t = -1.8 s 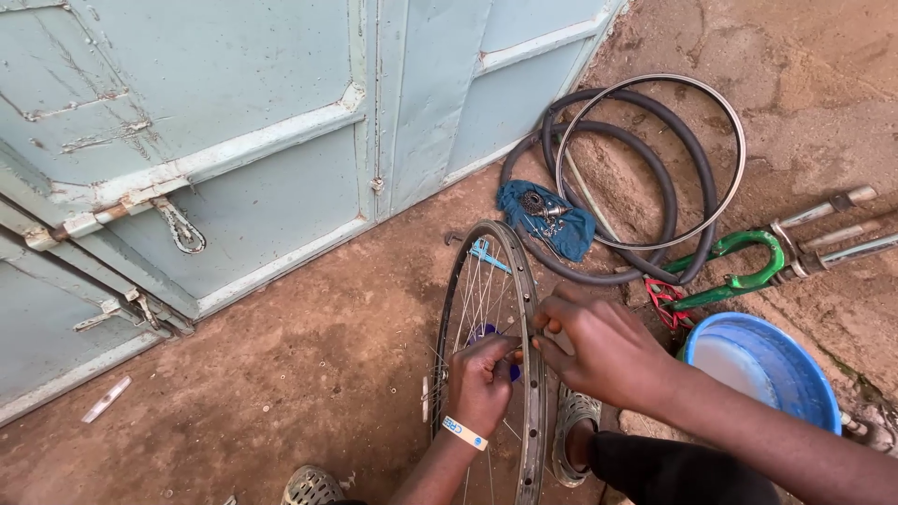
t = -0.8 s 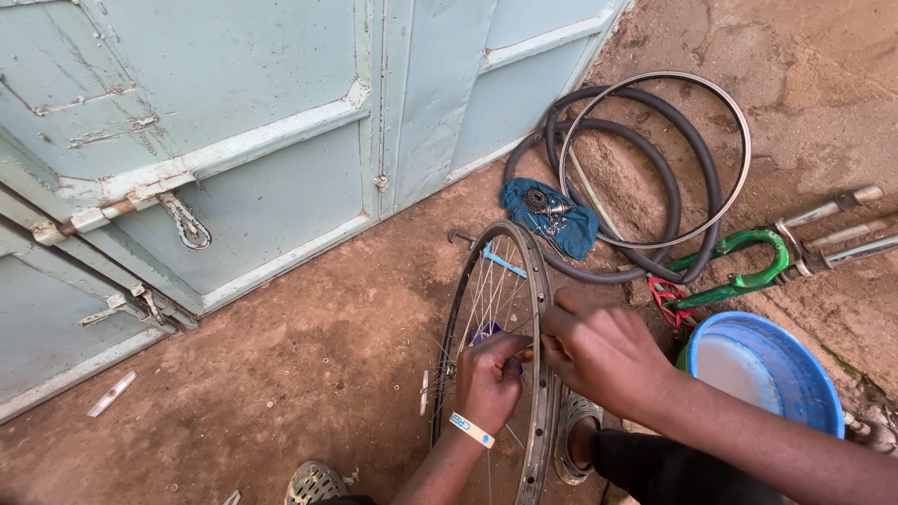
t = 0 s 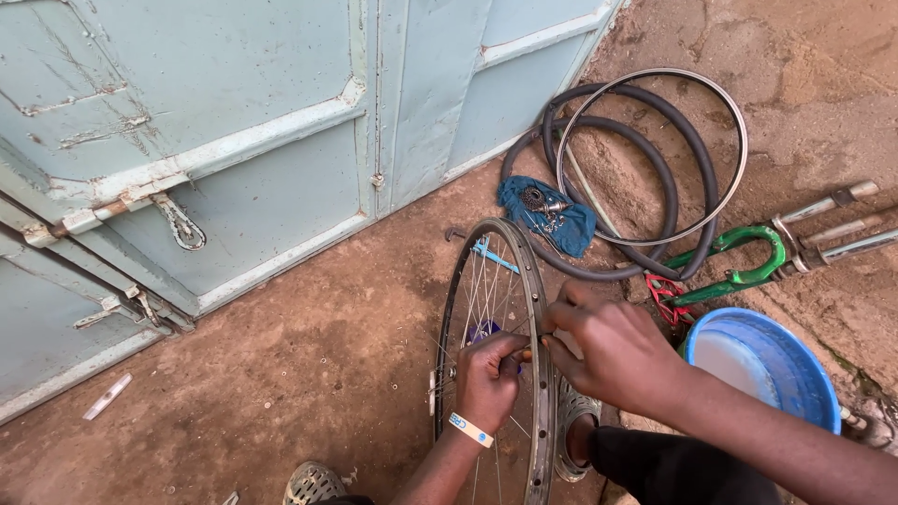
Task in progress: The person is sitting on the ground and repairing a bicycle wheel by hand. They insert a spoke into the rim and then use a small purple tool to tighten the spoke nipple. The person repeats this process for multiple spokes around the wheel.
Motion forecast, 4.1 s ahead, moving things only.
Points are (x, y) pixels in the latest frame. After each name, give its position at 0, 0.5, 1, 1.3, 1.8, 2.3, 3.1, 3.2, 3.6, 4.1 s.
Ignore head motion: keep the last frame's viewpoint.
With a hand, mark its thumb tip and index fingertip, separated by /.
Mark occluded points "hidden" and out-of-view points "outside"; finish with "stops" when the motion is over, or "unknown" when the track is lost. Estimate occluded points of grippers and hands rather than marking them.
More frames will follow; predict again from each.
left hand: (512, 357)/(535, 349) (516, 360)/(537, 356) (513, 360)/(537, 353) (514, 357)/(535, 352) (507, 338)/(523, 343) stops
right hand: (554, 344)/(554, 330) (560, 351)/(554, 345) (562, 349)/(551, 333) (554, 349)/(548, 343) (538, 340)/(533, 328) (540, 340)/(533, 330) (544, 335)/(540, 325) (544, 336)/(542, 331) (541, 334)/(537, 327) (548, 341)/(535, 334)

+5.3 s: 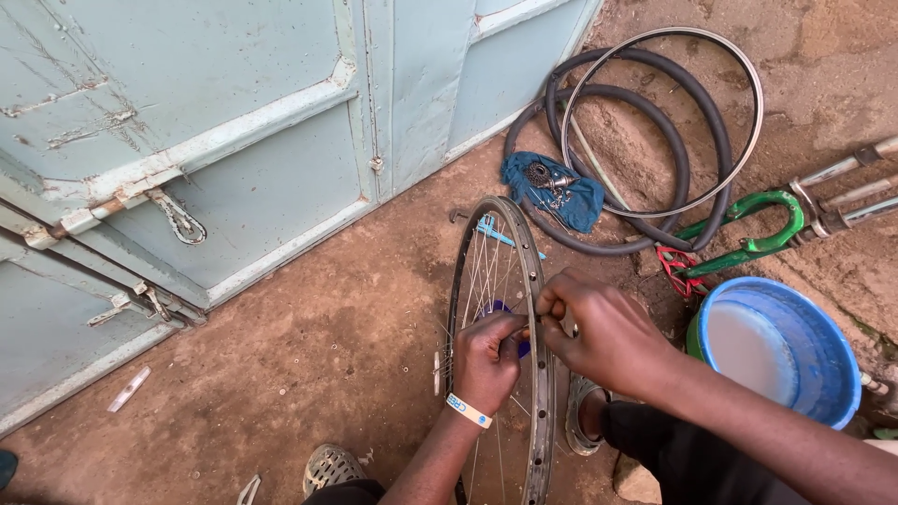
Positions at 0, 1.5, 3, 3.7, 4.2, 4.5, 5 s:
left hand: (517, 326)/(536, 330) (514, 329)/(530, 320) (515, 340)/(535, 336) (513, 335)/(532, 331) (512, 337)/(532, 331) (512, 334)/(531, 330) (501, 323)/(518, 318)
right hand: (552, 326)/(543, 321) (545, 313)/(549, 299) (558, 335)/(540, 331) (542, 321)/(549, 311) (563, 328)/(538, 318) (576, 320)/(548, 319) (550, 315)/(527, 305)

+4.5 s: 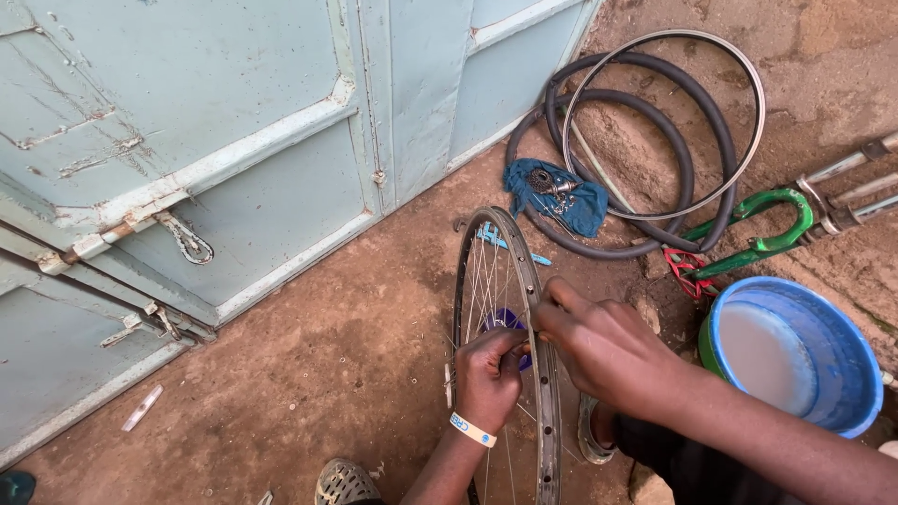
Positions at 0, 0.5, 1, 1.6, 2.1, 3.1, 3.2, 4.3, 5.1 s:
spoked bicycle wheel: (507, 372) (504, 369) (490, 365) (491, 363) (491, 363) (492, 364) (491, 363) (494, 338) (508, 339)
left hand: (516, 347)/(535, 342) (505, 336)/(522, 331) (497, 318)/(514, 321) (494, 319)/(510, 323) (496, 315)/(513, 321) (499, 316)/(514, 321) (498, 316)/(512, 322) (494, 325)/(504, 320) (514, 347)/(516, 328)
right hand: (580, 332)/(551, 332) (553, 328)/(529, 319) (521, 312)/(520, 301) (516, 301)/(529, 305) (509, 292)/(531, 297) (532, 305)/(517, 298) (527, 304)/(515, 300) (558, 340)/(554, 343) (536, 294)/(527, 286)

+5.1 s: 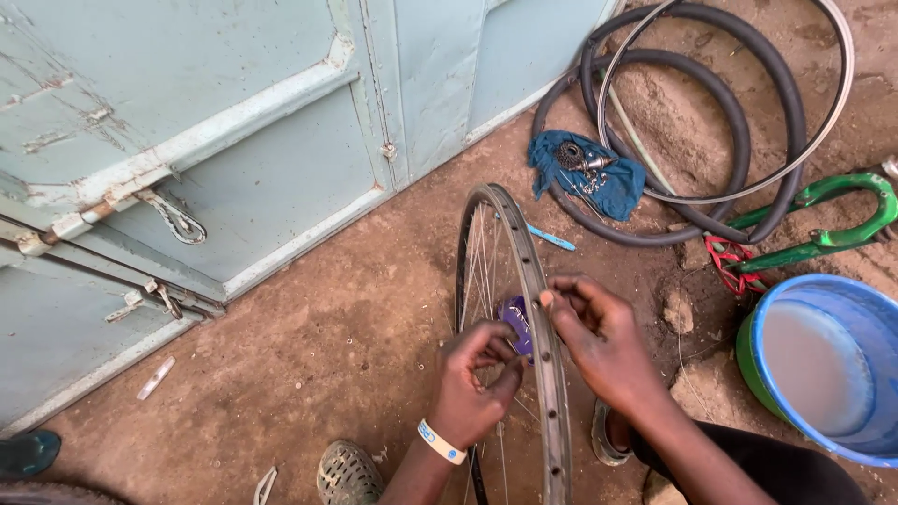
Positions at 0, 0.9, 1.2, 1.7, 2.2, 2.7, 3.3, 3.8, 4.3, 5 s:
spoked bicycle wheel: (511, 353) (511, 365) (520, 364) (520, 374) (511, 379) (515, 381) (518, 387) (518, 389) (515, 389) (500, 392)
thin metal spoke: hidden hidden hidden hidden hidden (526, 348) (530, 362) (517, 371) (528, 370) (531, 368)
left hand: (517, 362)/(520, 342) (521, 354)/(534, 320) (522, 347)/(531, 347) (518, 354)/(530, 364) (517, 359)/(534, 368) (515, 347)/(534, 336) (520, 368)/(532, 362) (500, 377)/(510, 385) (521, 370)/(531, 374) (524, 368)/(529, 331)
right hand: (547, 304)/(537, 291) (547, 331)/(533, 335) (547, 333)/(539, 306) (571, 324)/(567, 341) (559, 333)/(562, 332) (561, 325)/(583, 333) (567, 321)/(573, 326) (549, 345)/(562, 331) (550, 352)/(541, 335) (608, 335)/(591, 341)

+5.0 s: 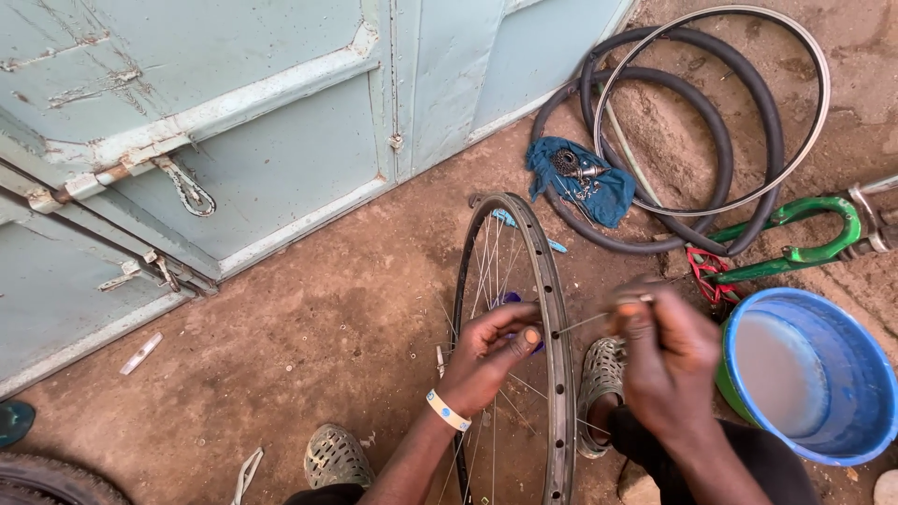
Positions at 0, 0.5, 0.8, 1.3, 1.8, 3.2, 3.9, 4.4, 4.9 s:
spoked bicycle wheel: (512, 362) (509, 361) (485, 350) stops
thin metal spoke: (547, 337) (725, 321) (605, 309) (476, 326) (458, 311) (439, 294) (447, 291) stops
small round metal spoke wrench: hidden (878, 339) (701, 337) (610, 389) (610, 405) (582, 412) (575, 419) stops
left hand: (538, 339)/(541, 309) (549, 357)/(553, 340) (526, 333)/(537, 316) (521, 326)/(540, 325) (500, 318)/(513, 326) (540, 341)/(540, 339) (528, 336)/(532, 332) stops
right hand: (626, 303)/(608, 310) outside (748, 276)/(722, 294) (610, 325)/(596, 340) (602, 323)/(600, 382) (562, 350)/(553, 370) (536, 376)/(549, 365) (550, 377)/(546, 358) (555, 358)/(547, 363)

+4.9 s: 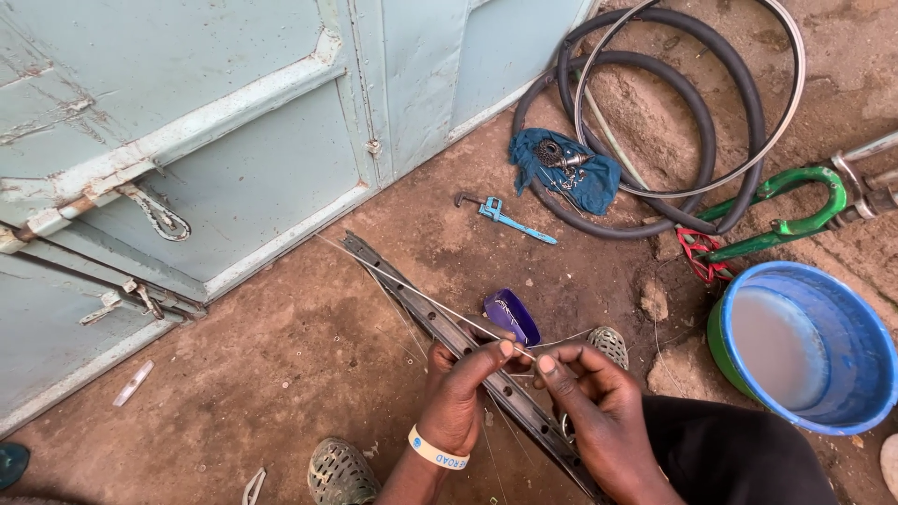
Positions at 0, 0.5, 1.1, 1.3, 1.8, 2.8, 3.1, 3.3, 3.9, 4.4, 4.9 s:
spoked bicycle wheel: (471, 365) (460, 366) (415, 360) (429, 352) (447, 346) (508, 358) (509, 359) (508, 364) (506, 374) (486, 365) (487, 374)
thin metal spoke: (428, 297) (543, 250) (467, 213) hidden hidden (384, 241) stops
small round metal spoke wrench: (567, 426) (642, 350) (521, 274) hidden hidden (588, 395) (593, 390) (583, 378) (584, 379) hidden hidden
left hand: (511, 344)/(514, 341) (467, 324)/(481, 334) (386, 302)/(353, 283) (424, 316)/(394, 293) (459, 326)/(451, 332) (532, 346)/(534, 352) (537, 351)/(520, 316) (538, 356)/(522, 334) (515, 364)/(544, 357) (509, 358)/(531, 360) (494, 361)/(521, 361)
right hand: (543, 364)/(536, 368) (638, 292)/(641, 302) (512, 231)/(515, 243) (465, 209)/(471, 221) (431, 181)/(436, 197) (553, 364)/(551, 329) (552, 362)/(553, 341) (552, 361)/(540, 350) (555, 360)/(545, 346) (544, 374)/(549, 357) (532, 350)/(542, 349)

